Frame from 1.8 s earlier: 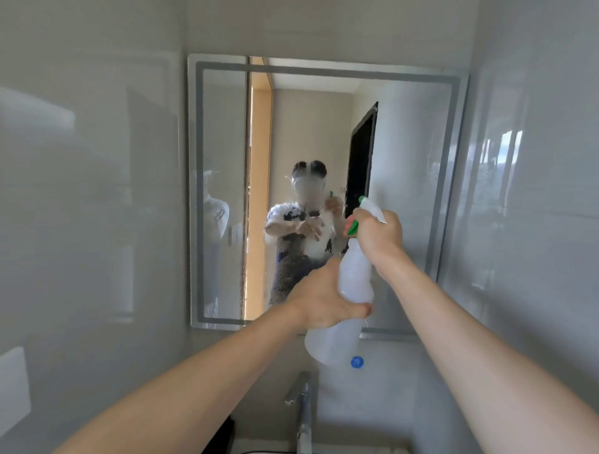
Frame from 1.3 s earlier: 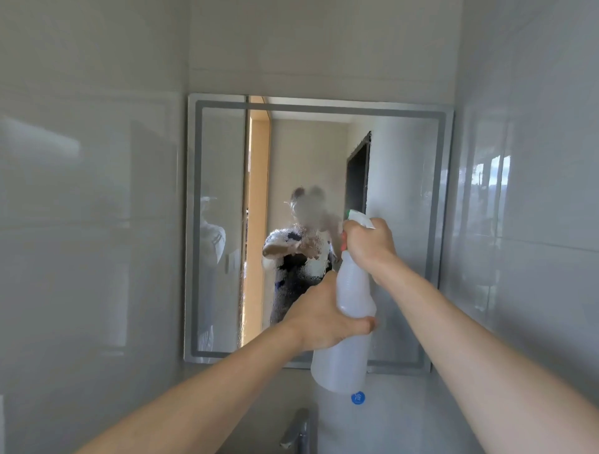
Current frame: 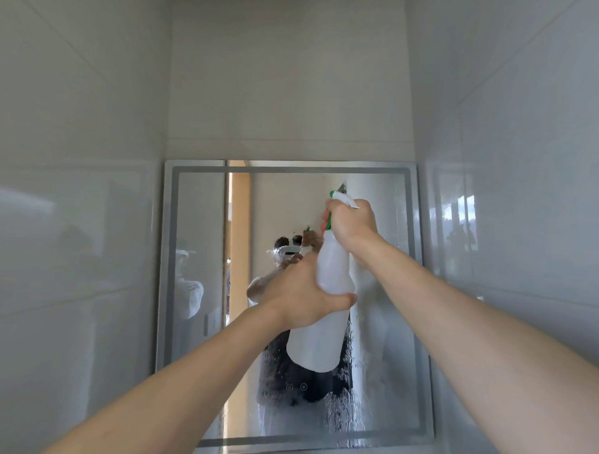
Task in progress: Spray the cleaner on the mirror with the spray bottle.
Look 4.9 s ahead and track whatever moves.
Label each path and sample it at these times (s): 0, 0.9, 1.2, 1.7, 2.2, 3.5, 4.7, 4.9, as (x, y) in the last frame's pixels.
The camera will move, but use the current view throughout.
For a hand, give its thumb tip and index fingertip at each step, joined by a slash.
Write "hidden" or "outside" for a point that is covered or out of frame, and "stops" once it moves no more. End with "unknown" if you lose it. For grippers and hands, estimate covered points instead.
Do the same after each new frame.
white spray bottle with green nozzle: (330, 286) (292, 282) (290, 311) (286, 342) (280, 403) outside outside outside
left hand: (357, 299)/(332, 269) (321, 292)/(295, 269) (317, 315)/(291, 289) (311, 357)/(288, 315) (308, 418)/(291, 385) outside outside outside
right hand: (331, 209)/(327, 219) (291, 208)/(289, 212) (282, 232)/(275, 240) (281, 265)/(274, 276) (270, 320)/(263, 334) (266, 415)/(257, 437) outside outside

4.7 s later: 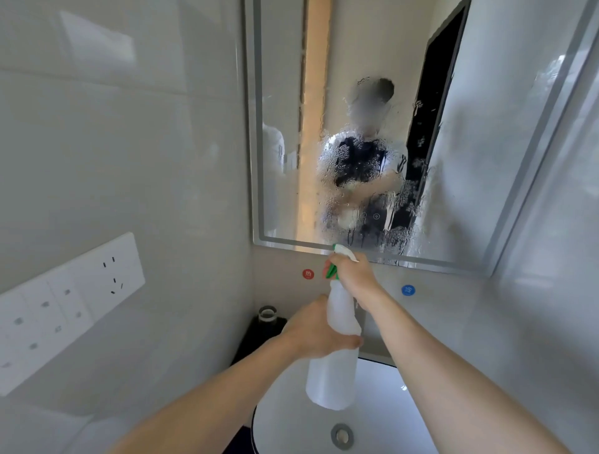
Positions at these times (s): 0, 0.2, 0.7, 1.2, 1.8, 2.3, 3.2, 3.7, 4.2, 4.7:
white spray bottle with green nozzle: (339, 330) (316, 326) (289, 315) (291, 321) (306, 282) (299, 280) (313, 250) (307, 229) (311, 221) (311, 199)
left hand: (364, 342)/(348, 315) (340, 338)/(320, 310) (314, 329)/(295, 302) (313, 332)/(297, 307) (326, 290)/(306, 264) (321, 290)/(298, 265) (338, 255)/(323, 230) (338, 252)/(321, 218) (333, 244)/(326, 220) (332, 216)/(326, 199)
right hand: (331, 260)/(324, 271) (312, 255)/(307, 265) (289, 248)/(284, 260) (289, 254)/(288, 264) (302, 211)/(303, 218) (298, 217)/(292, 220) (299, 187)/(301, 197) (295, 171)/(292, 171) (301, 152)/(300, 166) (299, 132)/(299, 145)

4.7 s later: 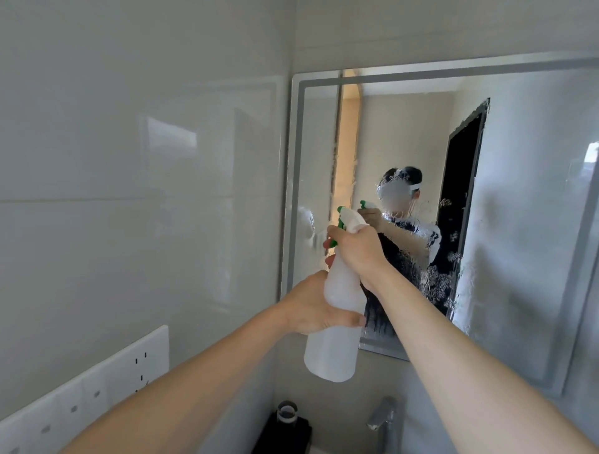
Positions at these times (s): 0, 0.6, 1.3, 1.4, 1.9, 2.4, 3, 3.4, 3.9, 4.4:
white spray bottle with green nozzle: (342, 298) (341, 252) (359, 225) (358, 222) (354, 206) (346, 194) (344, 185) (351, 189) (379, 196) (394, 206)
left hand: (363, 320)/(356, 299) (362, 273)/(357, 248) (381, 248)/(372, 225) (380, 245)/(374, 219) (378, 231)/(370, 205) (367, 217)/(362, 196) (365, 206)/(360, 185) (378, 212)/(371, 187) (408, 219)/(399, 190) (415, 229)/(413, 200)
right hand: (331, 232)/(330, 242) (334, 187)/(332, 191) (348, 145)/(345, 158) (346, 141)/(348, 156) (347, 122)/(343, 139) (343, 102)/(341, 123) (341, 99)/(342, 119) (342, 84)/(340, 115) (379, 115)/(377, 123) (390, 116)/(392, 120)

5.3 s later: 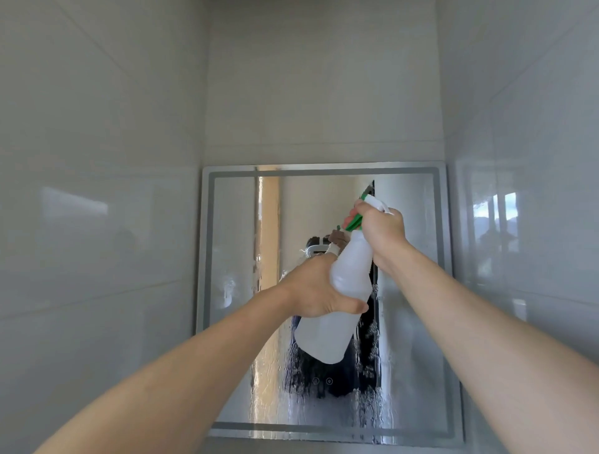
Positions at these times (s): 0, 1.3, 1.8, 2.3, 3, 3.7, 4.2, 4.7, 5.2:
white spray bottle with green nozzle: (346, 284) (485, 329) (494, 380) (478, 409) outside outside outside outside outside
left hand: (371, 309)/(356, 281) (512, 361)/(493, 333) (525, 413)/(503, 391) (510, 446)/(485, 414) outside outside outside outside outside
right hand: (354, 206)/(354, 212) (470, 244)/(470, 247) (473, 301)/(470, 303) (452, 319)/(453, 326) (431, 391)/(429, 407) outside outside outside outside

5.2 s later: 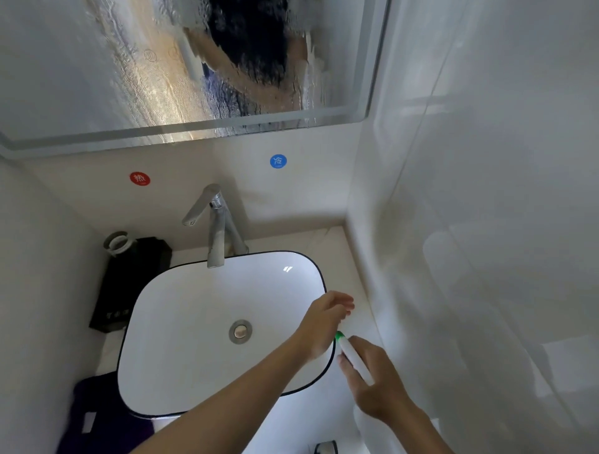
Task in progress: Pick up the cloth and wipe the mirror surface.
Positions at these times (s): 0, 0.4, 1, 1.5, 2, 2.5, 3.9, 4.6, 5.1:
white spray bottle with green nozzle: (371, 398) (358, 360) (354, 333) (346, 340) (346, 340) (346, 340) (346, 340) hidden hidden
purple cloth: (103, 418) (103, 418) (103, 418) (83, 421) (76, 420) (73, 427) (195, 259) (208, 131) outside
left hand: (341, 313)/(353, 302) (292, 319)/(305, 310) (82, 400)/(96, 378) (141, 424)/(117, 394) (121, 435)/(110, 410) outside/(99, 451) (173, 197)/(192, 182) (153, 41)/(212, 56) outside
right hand: (340, 354)/(344, 367) (350, 325)/(351, 321) (342, 329)/(368, 334) (279, 443)/(272, 449) outside/(111, 428) outside/(118, 444) (263, 255)/(259, 254) (302, 108)/(274, 99) outside

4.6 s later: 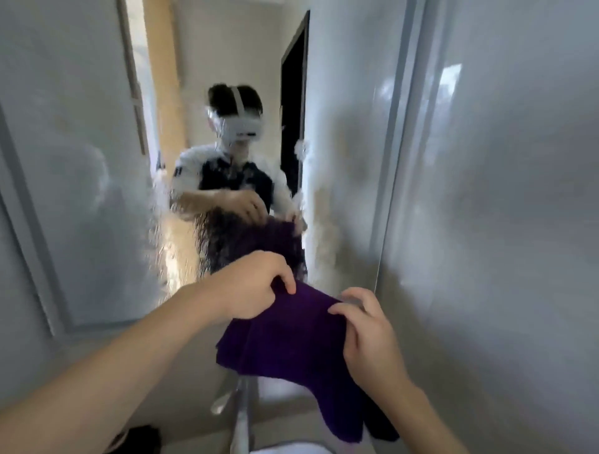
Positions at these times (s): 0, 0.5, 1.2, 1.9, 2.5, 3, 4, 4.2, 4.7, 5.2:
purple cloth: (299, 348) (345, 183) (362, 141) (383, 110) (368, 140) (374, 66) (376, 57) (403, 48) (374, 35) (366, 19)
left hand: (259, 281)/(294, 289) (324, 145)/(351, 139) (284, 138)/(308, 86) (287, 127)/(305, 28) (287, 129)/(305, 30) (281, 126)/(303, 29) (282, 121)/(303, 30) (282, 125)/(304, 29) (283, 125)/(304, 26) (281, 127)/(303, 31)
right hand: (351, 319)/(330, 313) (358, 162)/(363, 141) (336, 115)/(373, 69) (380, 73)/(391, 35) (357, 136)/(366, 76) (346, 51)/outside (351, 59)/outside (390, 16)/outside (346, 42)/outside (330, 7)/outside

